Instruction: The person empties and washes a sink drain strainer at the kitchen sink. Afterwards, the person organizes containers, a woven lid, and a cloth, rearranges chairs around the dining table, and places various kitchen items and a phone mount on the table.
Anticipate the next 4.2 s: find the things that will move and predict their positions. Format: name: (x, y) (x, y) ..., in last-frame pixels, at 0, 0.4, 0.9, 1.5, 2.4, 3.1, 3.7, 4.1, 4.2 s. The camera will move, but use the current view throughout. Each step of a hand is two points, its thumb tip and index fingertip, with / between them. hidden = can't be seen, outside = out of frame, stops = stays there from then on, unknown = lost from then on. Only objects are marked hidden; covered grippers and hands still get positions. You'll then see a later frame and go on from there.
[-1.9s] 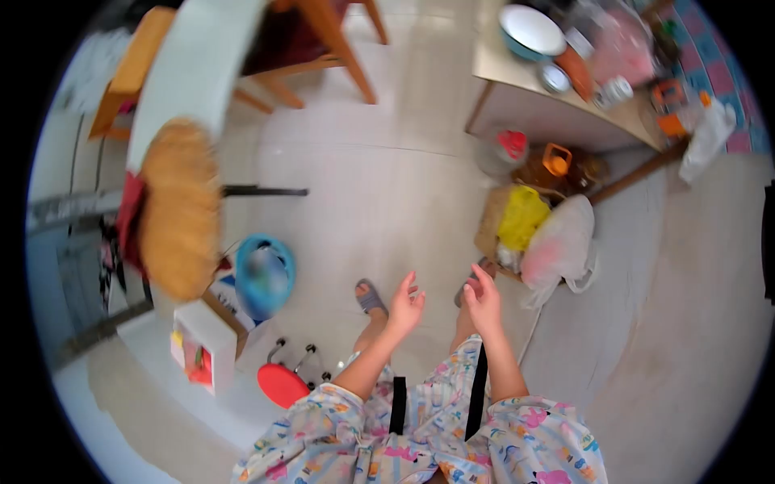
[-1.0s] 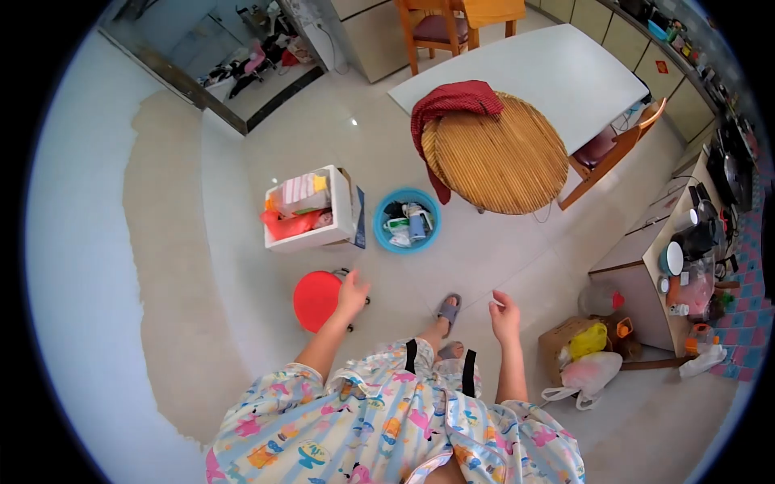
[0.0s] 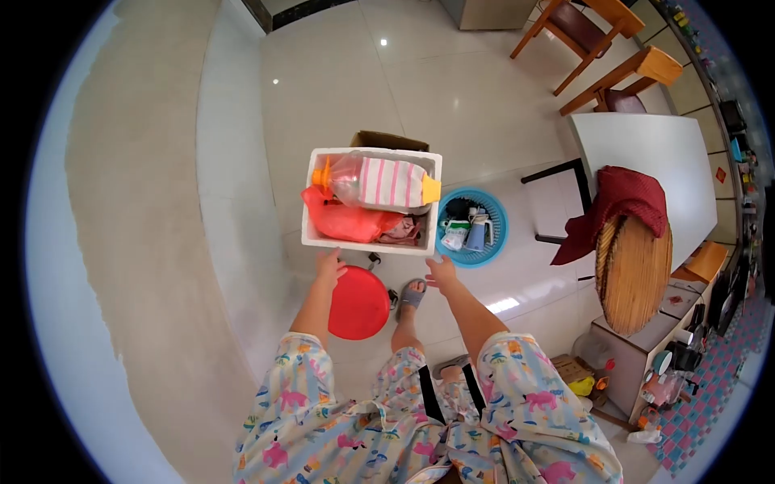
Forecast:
white foam box: (372, 201) (372, 201) (437, 271) (504, 391) (514, 410) stops
pink and white striped cloth with yellow cuff: (395, 183) (395, 184) (477, 281) (523, 414) (532, 427) stops
left hand: (339, 249)/(325, 251) (329, 236)/(332, 242) (385, 296)/(379, 285) (470, 390)/(468, 384) (498, 410)/(492, 409) (488, 415)/(482, 404) (464, 357)/(456, 350) (409, 279)/(404, 281) (394, 255)/(391, 259)
right hand: (426, 261)/(442, 254) (421, 245)/(431, 235) (466, 331)/(469, 325) (486, 431)/(489, 430) (500, 435)/(499, 435) (486, 411)/(486, 410) (477, 381)/(479, 379) (458, 330)/(457, 326) (447, 312)/(444, 307)

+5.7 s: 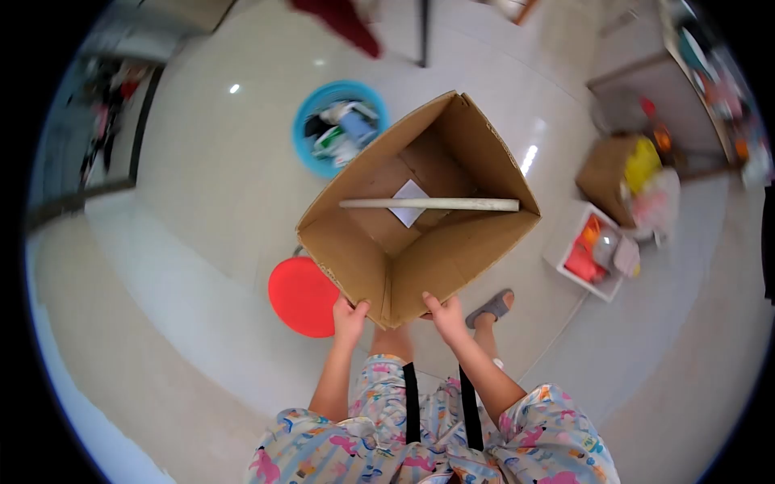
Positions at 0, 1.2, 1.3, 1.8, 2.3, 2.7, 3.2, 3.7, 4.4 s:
open cardboard box with a white tube: (415, 212) (558, 317) (556, 316) (564, 323) (575, 343) stops
blue plastic basket: (339, 127) (339, 127) (339, 127) (339, 127) (339, 127) (339, 127) (339, 127) (335, 128) (374, 185)
left hand: (366, 301)/(362, 289) (536, 358)/(542, 343) (535, 353)/(540, 339) (531, 330)/(534, 316) (429, 271)/(427, 256) (319, 254)/(320, 244) (333, 208)/(336, 206) (332, 215)/(336, 213) (317, 248)/(322, 243)
right hand: (426, 293)/(426, 289) (556, 349)/(556, 349) (557, 348)/(557, 349) (552, 329)/(564, 329) (473, 254)/(474, 246) (372, 213)/(376, 210) (369, 151)/(380, 149) (363, 139)/(369, 140) (432, 209)/(436, 205)

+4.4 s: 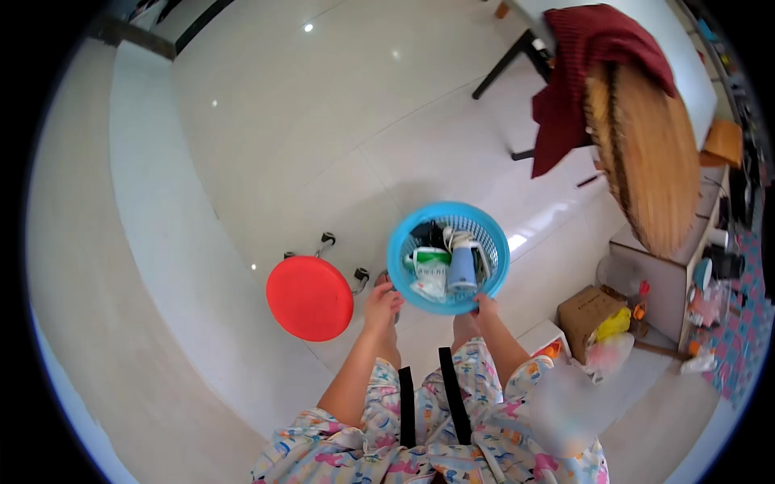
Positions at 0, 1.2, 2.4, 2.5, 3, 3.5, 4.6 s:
blue plastic basket: (448, 258) (560, 384) (539, 406) (539, 406) (558, 400) (569, 376) (573, 372)
pink and white striped cloth with yellow cuff: (566, 379) (566, 379) (567, 370) (565, 367) (582, 357) (586, 361) (574, 383)
left hand: (392, 291)/(391, 285) (538, 380)/(530, 372) (557, 374)/(557, 370) (556, 371)/(557, 365) (575, 364)/(581, 363) (580, 379)/(587, 374) (605, 391)/(609, 385)
right hand: (476, 296)/(478, 294) (532, 404)/(531, 401) (517, 428)/(513, 425) (518, 427)/(514, 424) (535, 419)/(532, 416) (546, 391)/(544, 390) (584, 416)/(585, 410)

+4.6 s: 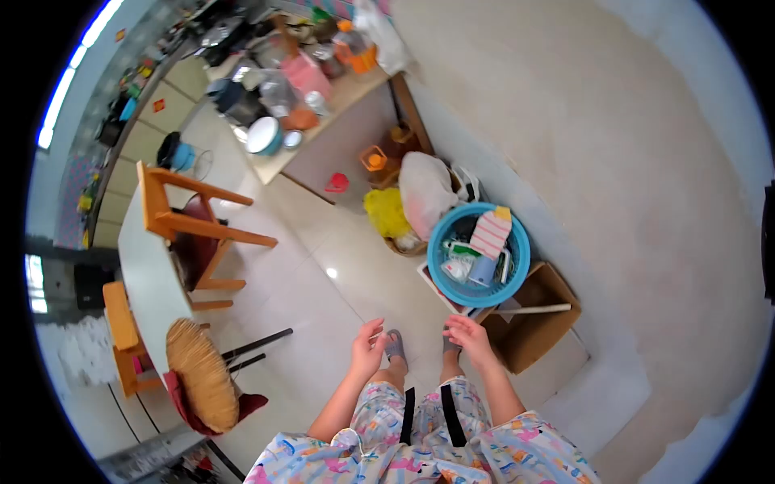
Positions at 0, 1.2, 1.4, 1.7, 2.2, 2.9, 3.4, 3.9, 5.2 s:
round woven lid: (201, 375) (201, 375) (200, 375) (195, 370) (178, 316) (376, 353) (568, 324) (573, 309) (575, 289)
red checked cloth: (194, 414) (194, 414) (181, 399) (187, 395) (197, 387) (204, 387) stops
left hand: (384, 335)/(381, 319) (216, 436)/(215, 441) (207, 431)/(205, 436) (195, 423)/(195, 428) (186, 413)/(190, 418) (268, 398)/(245, 379) (500, 387)/(498, 361) (535, 383)/(535, 358) (485, 400)/(481, 379)
right hand: (454, 328)/(452, 316) (220, 398)/(231, 397) (215, 391)/(227, 392) (198, 392)/(204, 385) (169, 362)/(169, 342) (413, 434)/(434, 408) (587, 370)/(600, 361) (596, 339)/(607, 326) (588, 368)/(597, 361)

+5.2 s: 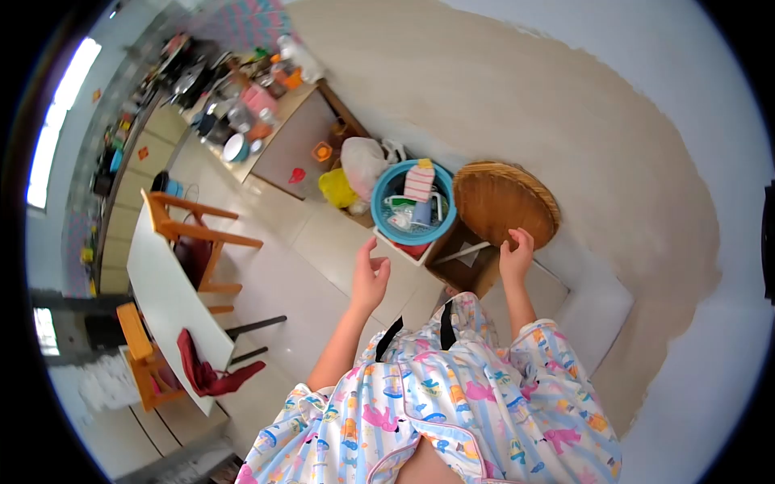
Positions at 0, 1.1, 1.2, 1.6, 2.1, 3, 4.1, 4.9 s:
red checked cloth: (208, 370) (208, 370) (208, 370) (208, 370) (194, 380) (246, 355) (368, 265) (415, 208)
left hand: (386, 263)/(374, 240) (216, 409)/(212, 412) (209, 405)/(202, 410) (196, 393)/(187, 405) (183, 400)/(177, 407) (215, 378)/(208, 367) (337, 259)/(351, 228) (336, 281)/(316, 271)
right hand: (507, 242)/(513, 232) (211, 329)/(210, 327) (201, 331)/(199, 330) (169, 367)/(160, 356) (174, 390)/(166, 385) (231, 353)/(238, 343) (360, 284)/(395, 251) (435, 223)/(437, 224)

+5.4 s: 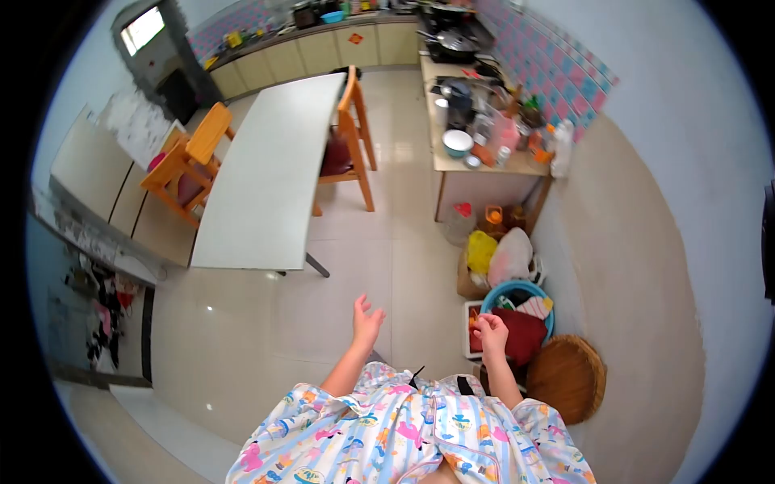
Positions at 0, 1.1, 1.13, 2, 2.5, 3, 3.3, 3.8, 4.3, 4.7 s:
wooden chair with maroon seat: (179, 184) (179, 184) (179, 184) (179, 184) (179, 184) (179, 184) (177, 175) (178, 179) (174, 212) (171, 241)
left hand: (381, 311)/(365, 296) (214, 324)/(217, 326) (210, 323)/(213, 324) (136, 283)/(138, 283) (123, 267)/(125, 267) (124, 232)/(125, 231) (131, 191)/(130, 187) (140, 190)/(140, 185) (132, 243)/(131, 239) (129, 276)/(128, 268)
right hand: (482, 318)/(481, 316) (228, 249)/(225, 240) (225, 250)/(222, 241) (190, 247)/(196, 241) (147, 239)/(150, 235) (145, 184)/(144, 176) (153, 168)/(153, 167) (152, 180)/(153, 181) (142, 236)/(143, 233) (138, 266)/(139, 265)

